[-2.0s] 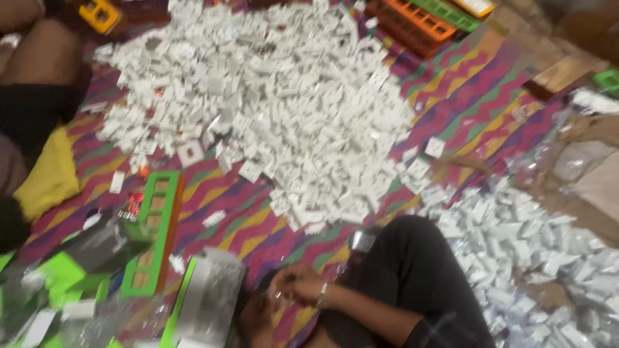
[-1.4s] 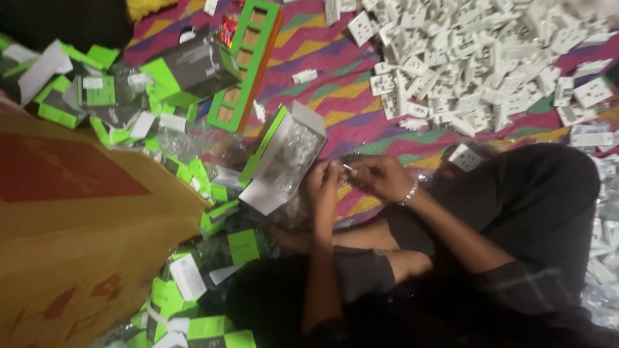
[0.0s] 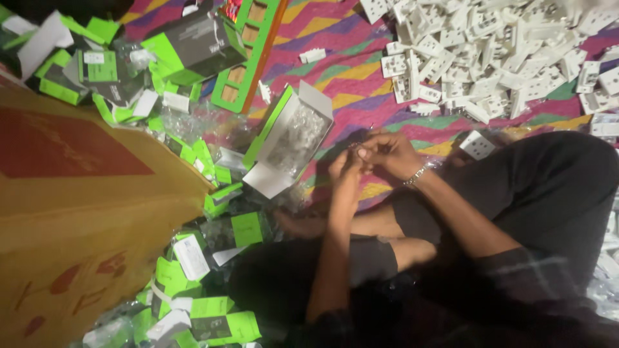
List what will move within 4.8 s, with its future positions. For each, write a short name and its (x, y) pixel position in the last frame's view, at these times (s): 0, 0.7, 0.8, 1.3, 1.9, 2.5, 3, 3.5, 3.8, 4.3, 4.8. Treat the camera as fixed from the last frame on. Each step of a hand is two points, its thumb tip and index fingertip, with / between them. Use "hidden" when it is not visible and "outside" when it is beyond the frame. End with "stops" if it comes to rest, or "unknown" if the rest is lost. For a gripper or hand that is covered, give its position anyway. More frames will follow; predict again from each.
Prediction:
small clear screw packet: hidden hidden hidden hidden hidden hidden hidden hidden hidden (340, 156) (355, 152)
left hand: (360, 153)/(364, 148) (387, 181)/(388, 175) (367, 158)/(367, 152) (353, 159)/(355, 144) (345, 156)/(347, 156) (290, 166)/(279, 169) (295, 147)/(295, 145) (296, 150)/(294, 149) (294, 151)/(288, 146) (335, 158)/(336, 155) (352, 156)/(352, 154)
right hand: (362, 152)/(360, 151) (405, 99)/(401, 118) (391, 112)/(389, 125) (380, 121)/(382, 132) (381, 123)/(381, 135) (337, 202)/(329, 192) (348, 168)/(348, 165) (348, 161)/(351, 165) (347, 162)/(348, 166) (350, 159)/(348, 159) (366, 138)/(366, 145)

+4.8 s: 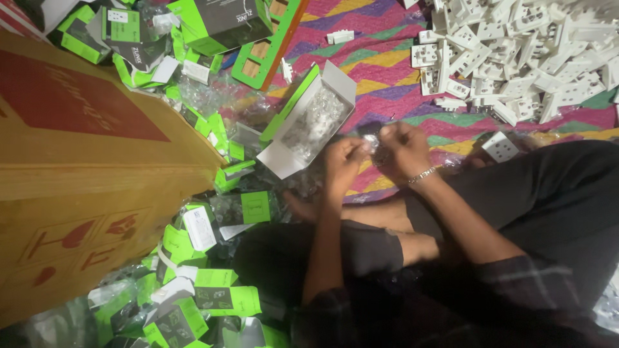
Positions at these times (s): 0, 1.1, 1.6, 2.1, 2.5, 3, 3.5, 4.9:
small clear screw packet: (371, 142) hidden (370, 142) (380, 147) (376, 145) (371, 142) (356, 151) hidden
left hand: (367, 146)/(367, 143) (387, 158)/(397, 151) (376, 147)/(378, 146) (376, 150)/(377, 155) (397, 192)/(404, 191) (372, 148)/(369, 134) (357, 154)/(356, 148) (317, 137)/(314, 133)
right hand: (384, 128)/(383, 135) (382, 130)/(380, 131) (376, 143)/(367, 139) (382, 138)/(379, 147) (434, 90)/(425, 104) (411, 101)/(414, 121) (385, 124)/(384, 124) (371, 168)/(370, 155)

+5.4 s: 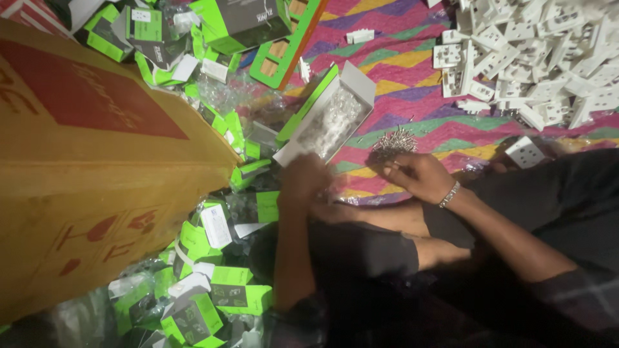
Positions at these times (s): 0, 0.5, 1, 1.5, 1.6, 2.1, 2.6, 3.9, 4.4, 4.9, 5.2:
small clear screw packet: hidden hidden (383, 154) (392, 155) (391, 153) (403, 152) (402, 150) (394, 149) (390, 146) (378, 139) (386, 142)
left hand: (328, 172)/(316, 169) (334, 138)/(330, 139) (384, 158)/(378, 143) (386, 148)/(388, 149) (385, 146)/(387, 150) (398, 153)/(400, 151) (404, 157)/(405, 156) (397, 153)/(401, 149) (388, 150)/(389, 150) (368, 135)/(376, 144) (377, 139)/(387, 143)
right hand: (387, 174)/(390, 171) (387, 175)/(389, 168) (395, 161)/(391, 155) (400, 159)/(399, 160) (398, 157)/(399, 164) (408, 145)/(407, 154) (408, 148)/(407, 153) (407, 150)/(405, 148) (399, 145)/(398, 141) (405, 147)/(401, 134) (405, 149)/(401, 140)

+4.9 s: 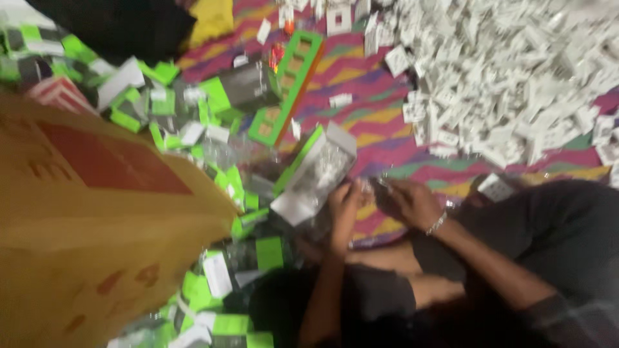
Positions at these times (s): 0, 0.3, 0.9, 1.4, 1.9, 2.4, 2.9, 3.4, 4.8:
small clear screw packet: (367, 186) (374, 187) (381, 194) (384, 197) (380, 196) (375, 196) (386, 193) (392, 190) (378, 191)
left hand: (357, 182)/(366, 190) (366, 185)/(375, 188) (377, 191)/(382, 191) (380, 201)/(385, 192) (402, 207)/(407, 205) (381, 198)/(382, 193) (389, 194)/(392, 203) (392, 195)/(391, 206) (379, 196)/(377, 193)
right hand: (391, 191)/(386, 179) (391, 193)/(387, 185) (389, 198)/(385, 189) (388, 198)/(382, 192) (402, 168)/(397, 167) (379, 193)/(369, 194) (388, 185)/(388, 196) (392, 181)/(391, 190) (399, 161)/(398, 167)

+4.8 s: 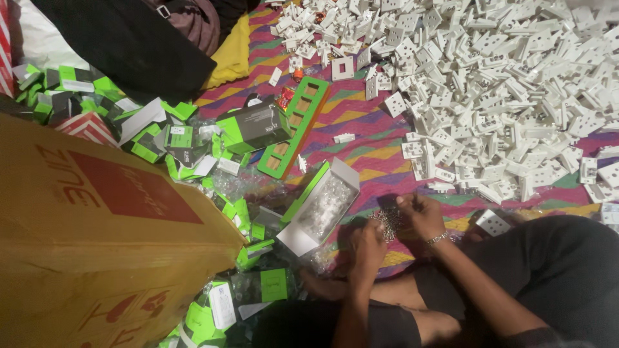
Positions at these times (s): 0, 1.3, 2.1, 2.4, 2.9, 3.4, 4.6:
left hand: (382, 231)/(380, 227) (324, 211)/(325, 212) (370, 229)/(365, 225) (374, 228)/(376, 222) (367, 225)/(368, 221) (369, 225)/(373, 223) (378, 227)/(373, 218)
right hand: (400, 197)/(400, 202) (371, 241)/(373, 238) (380, 236)/(378, 237) (382, 225)/(379, 229) (381, 230)/(369, 223) (379, 237)/(366, 223) (381, 226)/(371, 222)

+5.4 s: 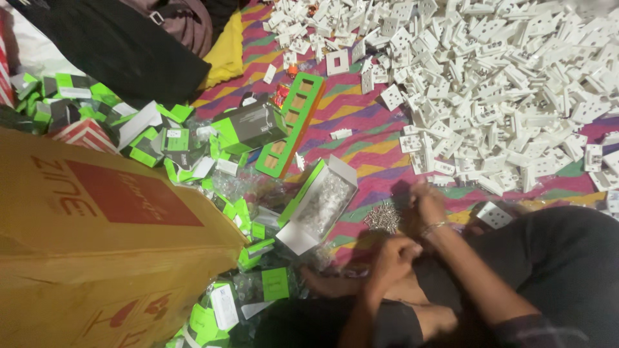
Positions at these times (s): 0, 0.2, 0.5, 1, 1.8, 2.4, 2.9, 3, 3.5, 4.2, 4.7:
left hand: (413, 246)/(415, 245) (388, 226)/(391, 219) (380, 224)/(380, 230) (379, 216)/(379, 214) (379, 217)/(378, 214) (379, 218)/(380, 215) (381, 220)/(381, 216) (383, 216)/(381, 216) (376, 212)/(376, 207) (378, 212)/(382, 210) (377, 214)/(380, 214)
right hand: (412, 183)/(411, 194) (399, 191)/(395, 199) (392, 193)/(389, 202) (386, 205)/(385, 206) (382, 214)/(380, 209) (385, 215)/(389, 209) (385, 218)/(382, 210) (383, 218)/(382, 210) (387, 215)/(388, 216) (386, 214)/(387, 218) (387, 214)/(387, 209)

